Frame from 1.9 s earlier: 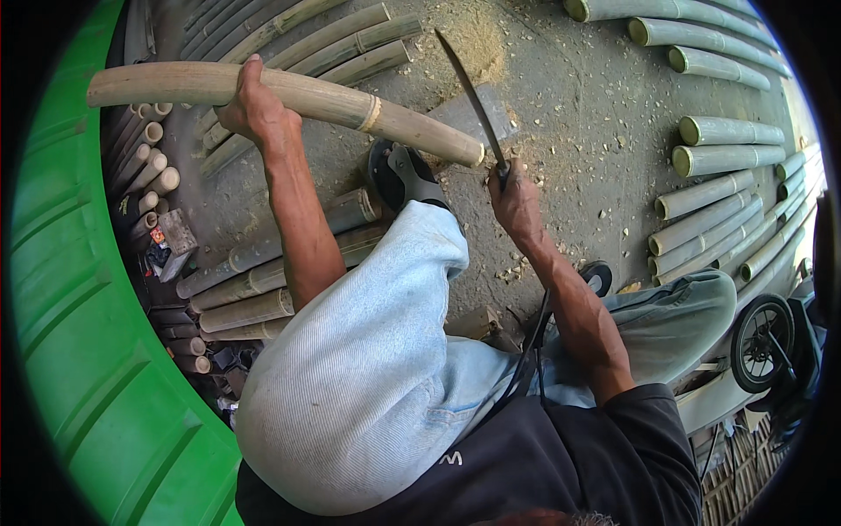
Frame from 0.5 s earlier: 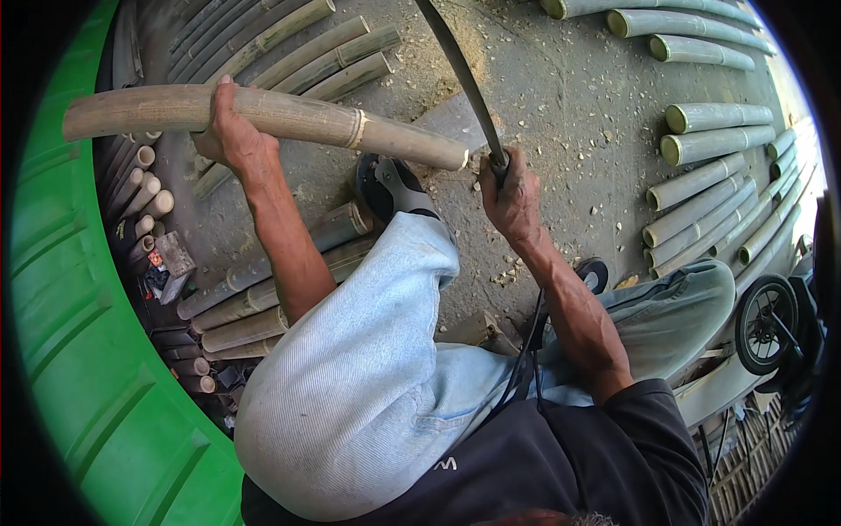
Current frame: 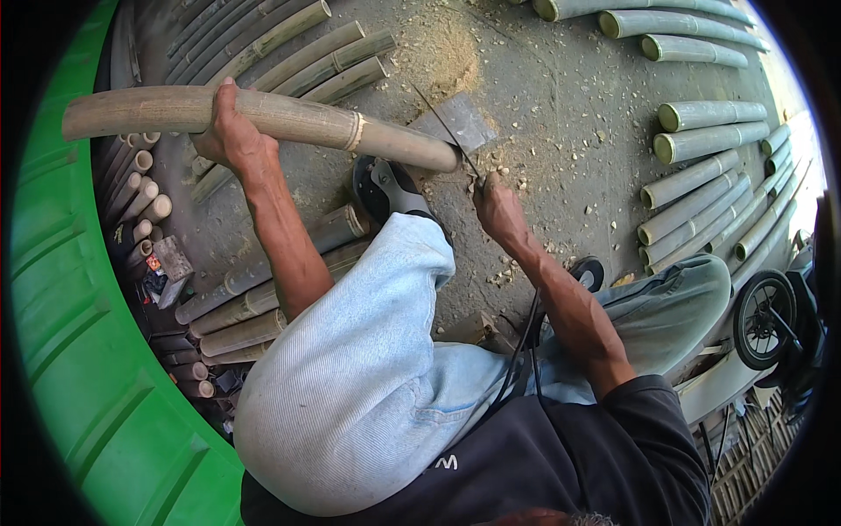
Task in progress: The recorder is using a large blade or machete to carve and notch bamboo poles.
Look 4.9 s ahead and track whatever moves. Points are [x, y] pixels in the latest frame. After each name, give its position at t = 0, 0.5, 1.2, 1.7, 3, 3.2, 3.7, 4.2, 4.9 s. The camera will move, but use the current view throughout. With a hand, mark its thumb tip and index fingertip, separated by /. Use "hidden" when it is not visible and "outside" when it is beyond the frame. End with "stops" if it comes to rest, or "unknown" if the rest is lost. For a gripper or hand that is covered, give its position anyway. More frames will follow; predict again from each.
machete with dark blade: [449, 134] [457, 134] [448, 91] [454, 94] [437, 109] [462, 136] [447, 133] [460, 131] [449, 84]
left hand: [228, 88]/[218, 95] [222, 90]/[233, 80] [215, 99]/[221, 99] [220, 99]/[228, 94] [217, 93]/[220, 99] [227, 88]/[231, 93] [229, 91]/[239, 88] [223, 92]/[229, 93] [215, 91]/[213, 98]
right hand: [478, 185]/[490, 180] [479, 187]/[493, 183] [472, 173]/[486, 172] [469, 173]/[484, 169] [469, 176]/[483, 174] [479, 191]/[492, 188] [475, 188]/[487, 186] [481, 187]/[492, 184] [470, 167]/[483, 164]

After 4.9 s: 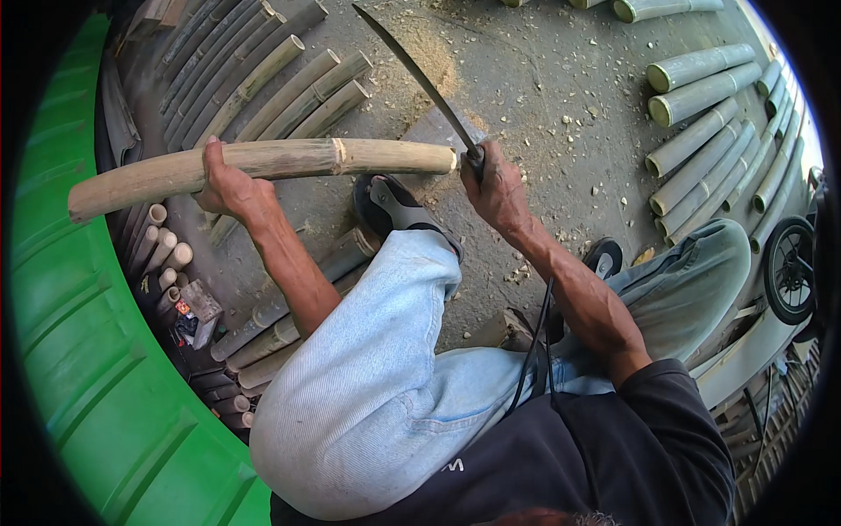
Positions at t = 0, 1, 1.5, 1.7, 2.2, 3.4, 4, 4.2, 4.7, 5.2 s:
machete with dark blade: [434, 92] [464, 95] [453, 101] [458, 101] [449, 141] [444, 120] [447, 107] [454, 140] [447, 145] [456, 142]
tan bamboo pole with dark streaks: [268, 159] [279, 172] [372, 158] [375, 161] [340, 117] [266, 142] [267, 141] [260, 141] [259, 143] [261, 150]
left hand: [210, 139]/[212, 145] [214, 164]/[226, 158] [292, 183]/[306, 188] [314, 194]/[310, 205] [336, 145]/[319, 114] [209, 121]/[211, 125] [216, 119]/[216, 123] [214, 126]/[211, 128] [214, 117]/[207, 117] [214, 129]/[205, 134]
right hand: [469, 171]/[482, 167] [484, 166]/[497, 167] [479, 181]/[490, 182] [479, 179]/[490, 181] [477, 199]/[488, 198] [479, 189]/[491, 184] [475, 173]/[488, 172] [483, 189]/[494, 187] [481, 193]/[490, 188] [491, 195]/[499, 191]

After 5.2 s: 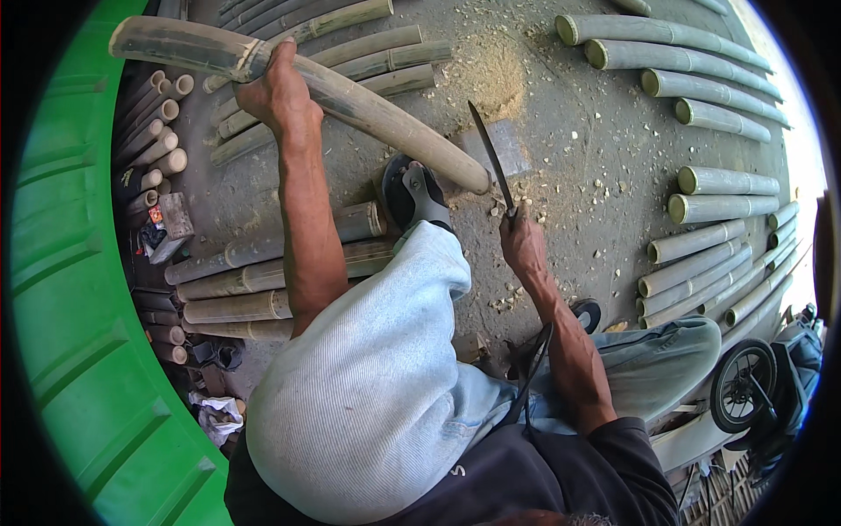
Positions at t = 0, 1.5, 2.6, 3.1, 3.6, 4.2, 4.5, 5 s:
machete with dark blade: [494, 158] [501, 110] [512, 127] [497, 159] [497, 169] [495, 164] [509, 131] [492, 107]
tan bamboo pole with dark streaks: [321, 84] [312, 97] [310, 105] [312, 104] [312, 106] [315, 103] [318, 105] [312, 116]
left hand: [286, 40]/[271, 42] [265, 51]/[266, 55] [253, 64]/[255, 71] [258, 55]/[261, 62] [249, 67]/[261, 59] [248, 57]/[256, 60] [246, 63]/[259, 62] [242, 66]/[236, 71]
right hand: [507, 218]/[515, 218] [504, 189]/[516, 189] [505, 196]/[515, 202] [505, 218]/[515, 217] [504, 219]/[514, 221] [508, 212]/[516, 214] [508, 201]/[519, 200] [502, 190]/[512, 192]

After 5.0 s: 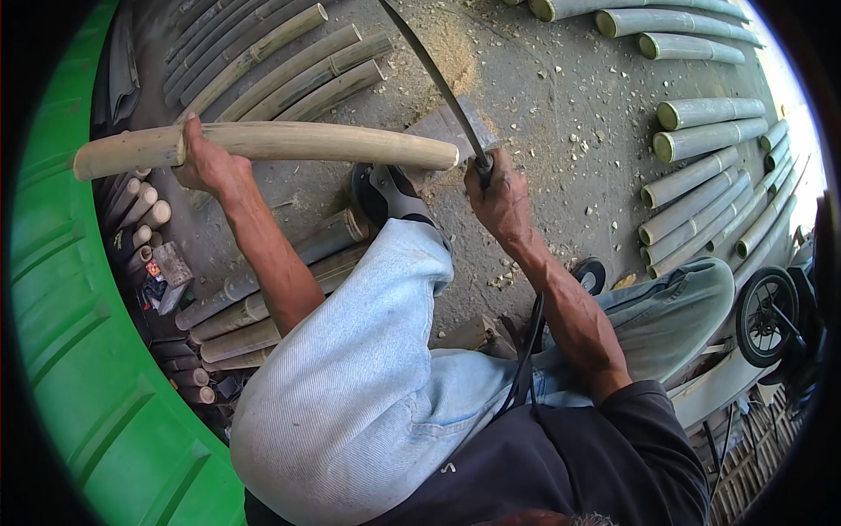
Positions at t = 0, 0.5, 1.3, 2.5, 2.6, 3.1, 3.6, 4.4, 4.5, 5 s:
machete with dark blade: [443, 87] [459, 96] [453, 131] [465, 141] [460, 135] [459, 129] [455, 122] [502, 126] [504, 124] [496, 126]
tan bamboo pole with dark streaks: [269, 141] [268, 139] [273, 141] [283, 135] [278, 138] [279, 142] [264, 157] [118, 225] [149, 175] [243, 259]
left hand: [189, 113]/[188, 118] [190, 116]/[198, 120] [185, 111]/[186, 116] [188, 109]/[192, 112] [183, 124]/[191, 123] [175, 152]/[190, 135] [169, 182]/[170, 151] [179, 65]/[155, 50] [249, 99]/[224, 70] [252, 247]/[255, 242]
right hand: [472, 167]/[484, 168] [471, 169]/[487, 167] [480, 190]/[491, 186] [485, 191]/[496, 191] [483, 198]/[495, 198] [481, 186]/[492, 185] [478, 186]/[490, 184] [509, 178]/[520, 183] [509, 178]/[521, 183] [503, 183]/[512, 190]

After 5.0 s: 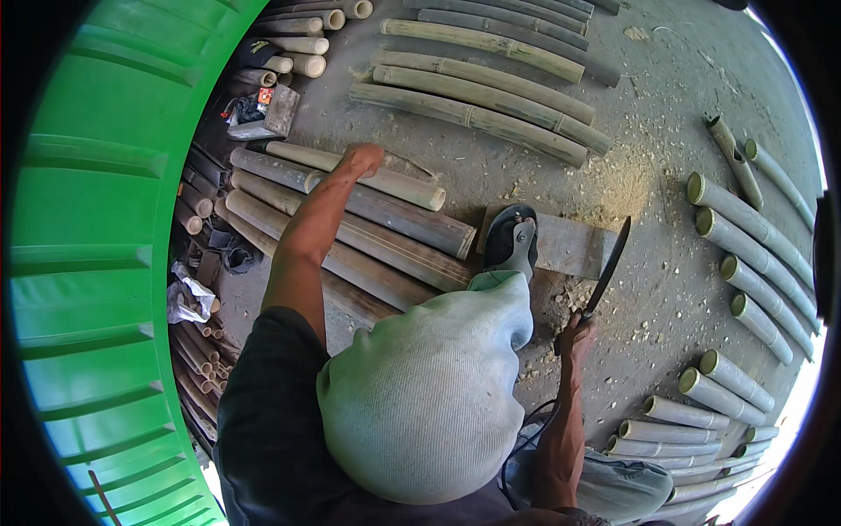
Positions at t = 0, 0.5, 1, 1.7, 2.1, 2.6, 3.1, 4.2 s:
machete with dark blade: [608, 271] [610, 269] [606, 271] [639, 274] [591, 287] [624, 281] [637, 277] [660, 283]
brownish bamboo pole with middle node: [470, 117] [470, 117] [465, 142] [455, 2] [487, 108] [514, 130] [597, 145] [690, 271]
left hand: [361, 169]/[366, 168] [491, 144]/[505, 119] [484, 165]/[498, 141] outside [507, 82]/[472, 48] [479, 55]/[459, 31] outside [692, 262]/[751, 196]
right hand: [578, 312]/[577, 322] [580, 314]/[581, 321] [579, 314]/[580, 321] [611, 326]/[612, 328] [578, 327]/[579, 328] [591, 320]/[588, 329] [607, 321]/[599, 326] [625, 329]/[619, 326]

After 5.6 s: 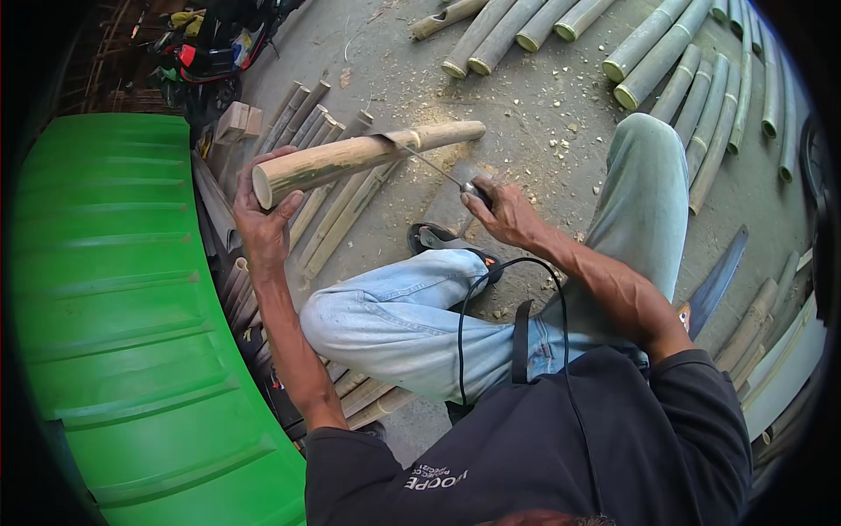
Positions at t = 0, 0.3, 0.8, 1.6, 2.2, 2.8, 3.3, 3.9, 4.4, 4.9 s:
machete with dark blade: [423, 159] [423, 161] [458, 141] [433, 154] [417, 156] [425, 163] [440, 151] [461, 148] [434, 160] [461, 143]
left hand: [304, 191]/[274, 152] [312, 199]/[281, 155] [321, 203]/[289, 145] [310, 172]/[275, 145] [300, 167]/[270, 153] [286, 173]/[268, 157] [288, 173]/[273, 160] [294, 179]/[278, 160] [301, 192]/[283, 167] [303, 181]/[279, 161]
right hand: [472, 192]/[480, 193] [475, 192]/[481, 191] [489, 176]/[500, 183] [475, 191]/[484, 195] [469, 195]/[478, 197] [472, 197]/[480, 199] [475, 189]/[484, 192] [484, 187]/[492, 191] [478, 197]/[488, 199] [495, 181]/[506, 189]

